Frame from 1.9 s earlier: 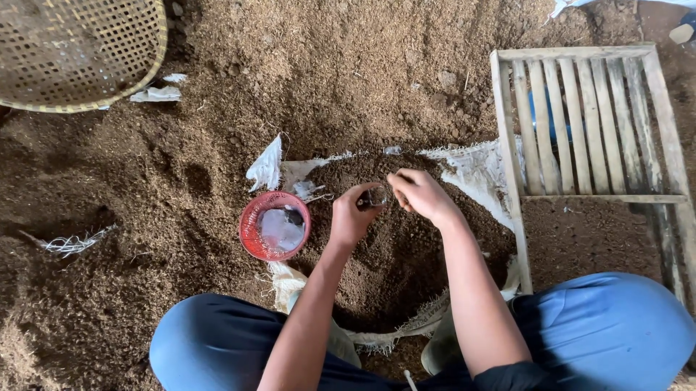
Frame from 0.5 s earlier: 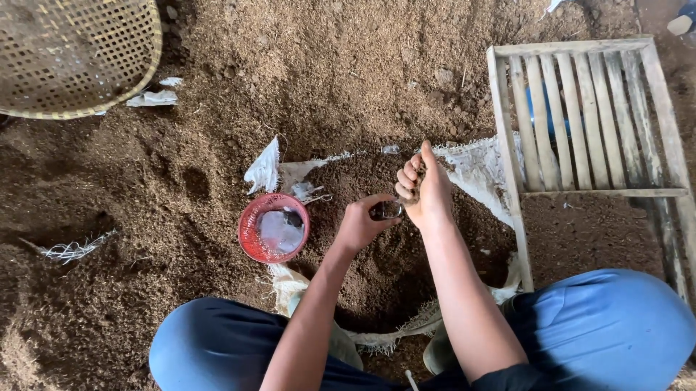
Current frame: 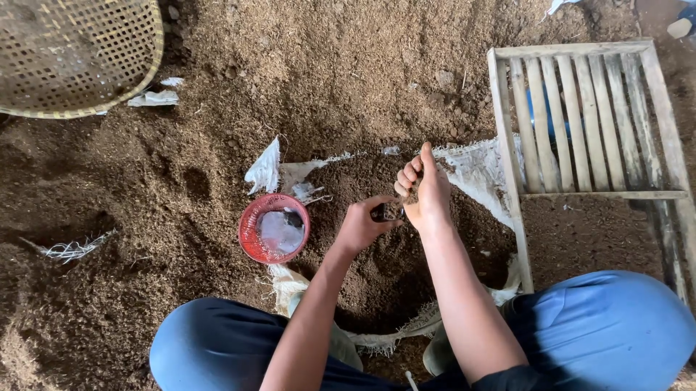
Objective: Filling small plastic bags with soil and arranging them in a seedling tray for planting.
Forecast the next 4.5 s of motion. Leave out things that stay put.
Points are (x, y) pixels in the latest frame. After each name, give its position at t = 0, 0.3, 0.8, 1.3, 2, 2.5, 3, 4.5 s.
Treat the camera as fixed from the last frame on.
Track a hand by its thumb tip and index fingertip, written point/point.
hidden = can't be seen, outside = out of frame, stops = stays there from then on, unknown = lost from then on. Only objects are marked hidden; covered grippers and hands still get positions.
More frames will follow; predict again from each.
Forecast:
small clear plastic seedling bag: (386, 213) (386, 212) (366, 200) (367, 201) (365, 203) (370, 204) (382, 211) (368, 204)
left hand: (400, 222)/(395, 198) (399, 220)/(391, 198) (381, 204)/(372, 183) (386, 205)/(374, 182) (384, 207)/(372, 189) (385, 210)/(375, 187) (393, 219)/(388, 195) (385, 207)/(374, 183)
right hand: (430, 144)/(421, 171) (433, 145)/(424, 173) (363, 198)/(370, 183) (371, 188)/(375, 180) (373, 245)/(393, 233) (399, 190)/(389, 212) (426, 148)/(413, 172) (374, 192)/(377, 187)

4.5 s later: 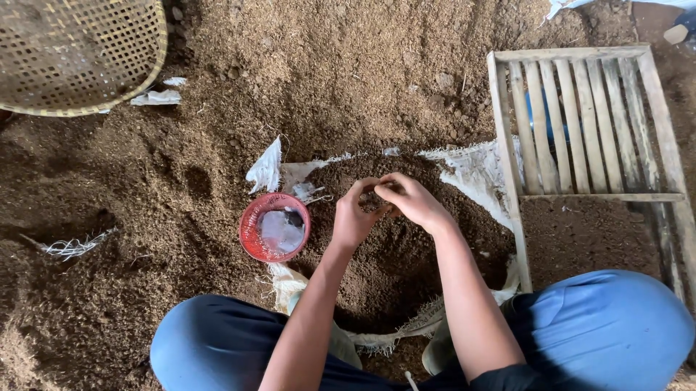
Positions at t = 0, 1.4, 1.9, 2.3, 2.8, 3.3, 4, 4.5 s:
small clear plastic seedling bag: (371, 201) (401, 185) (610, 106) outside (659, 240) (646, 237) (635, 239) (639, 237)
left hand: (388, 204)/(377, 180) (410, 204)/(393, 176) (384, 212)/(384, 199) (329, 213)/(329, 199) (312, 217)/(317, 201) (317, 220)/(320, 205) (329, 222)/(332, 213) (354, 216)/(358, 209)
right hand: (378, 188)/(380, 184) (391, 196)/(403, 172) (590, 118)/(601, 100) (684, 235)/outside (654, 253)/(662, 235) (645, 249)/(649, 231) (642, 233)/(638, 238) (653, 228)/(650, 238)

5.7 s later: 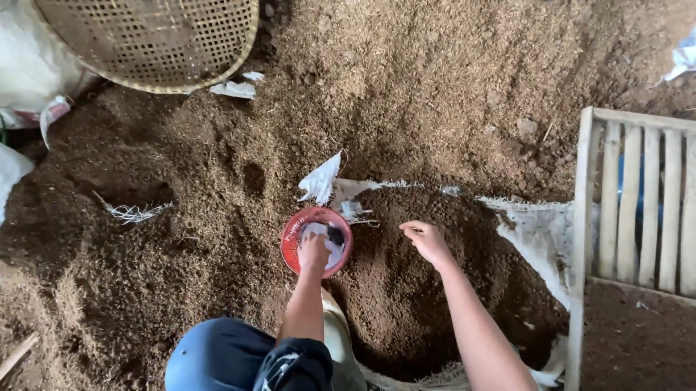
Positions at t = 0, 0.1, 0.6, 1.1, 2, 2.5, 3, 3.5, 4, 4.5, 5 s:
small clear plastic seedling bag: hidden hidden hidden hidden (332, 246) (362, 219) (416, 203) (435, 213) (434, 213) (432, 206) (425, 207)
left hand: (329, 253)/(324, 239) (329, 261)/(324, 246) (324, 246)/(324, 247) (333, 239)/(327, 234) (314, 227)/(314, 225) (354, 215)/(353, 217) (410, 199)/(410, 199) (435, 211)/(433, 206) (431, 212)/(427, 206) (422, 209)/(426, 207) (417, 208)/(420, 205)
right hand: (405, 231)/(401, 228) (410, 225)/(406, 223) (405, 218)/(402, 217) (367, 244)/(366, 240) (340, 253)/(344, 245) (367, 215)/(371, 212) (417, 199)/(426, 204) (437, 207)/(442, 208) (433, 209)/(431, 206) (435, 206)/(437, 203) (430, 213)/(427, 208)

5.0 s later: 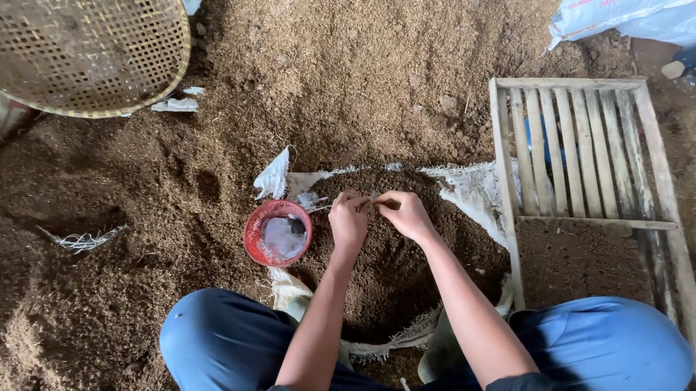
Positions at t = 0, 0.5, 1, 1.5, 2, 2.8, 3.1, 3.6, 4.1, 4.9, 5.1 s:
small clear plastic seedling bag: (372, 203) (363, 205) (355, 214) (357, 215) (361, 222) (362, 218) (362, 217) (359, 216) (351, 231) (351, 222) (354, 223)
left hand: (365, 204)/(367, 201) (360, 207)/(359, 204) (353, 220)/(353, 217) (350, 220)/(353, 217) (355, 227)/(357, 221) (353, 220)/(356, 222) (354, 220)/(358, 223) (358, 225)/(352, 222) (347, 236)/(346, 232) (347, 231)/(349, 225) (346, 230)/(349, 227)
right hand: (378, 208)/(374, 204) (364, 214)/(363, 210) (391, 215)/(395, 201) (370, 222)/(380, 223) (381, 158)/(381, 180) (388, 154)/(383, 185) (382, 160)/(381, 183) (371, 224)/(356, 201) (383, 213)/(378, 210) (360, 222)/(362, 231) (377, 178)/(376, 196)

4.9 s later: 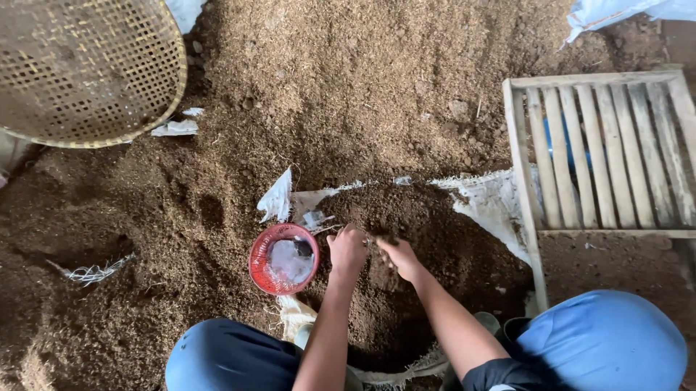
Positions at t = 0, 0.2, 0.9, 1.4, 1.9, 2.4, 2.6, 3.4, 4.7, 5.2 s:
right hand: (376, 240)/(379, 249) (388, 198)/(388, 216) (385, 179)/(385, 203) (363, 243)/(369, 231) (367, 244)/(364, 234) (382, 249)/(378, 244) (386, 222)/(383, 216) (400, 213)/(395, 216) (377, 183)/(370, 200) (377, 184)/(372, 198)

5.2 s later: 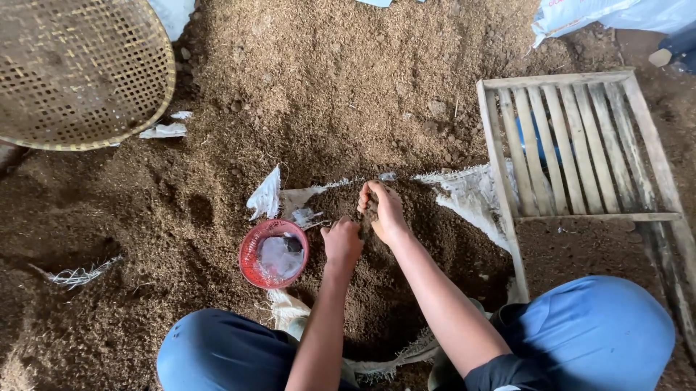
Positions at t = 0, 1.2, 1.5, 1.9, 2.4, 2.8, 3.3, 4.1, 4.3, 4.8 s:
small clear plastic seedling bag: (363, 231) (361, 233) (350, 235) (347, 238) (355, 236) (357, 230) (360, 233) (355, 231) stops
left hand: (359, 243)/(357, 236) (355, 236)/(355, 236) (346, 241)/(346, 236) (345, 242)/(348, 239) (352, 243)/(353, 239) (357, 245)/(353, 238) (359, 238)/(355, 240) (358, 232)/(356, 233) (353, 228)/(355, 231) (353, 225)/(355, 228)
right hand: (369, 179)/(365, 193) (356, 235)/(354, 227) (370, 226)/(364, 222) (345, 280)/(349, 270) (373, 195)/(371, 213) (355, 185)/(362, 204) (355, 235)/(360, 229) (357, 231)/(356, 225) (350, 229)/(355, 224) (352, 230)/(357, 223)

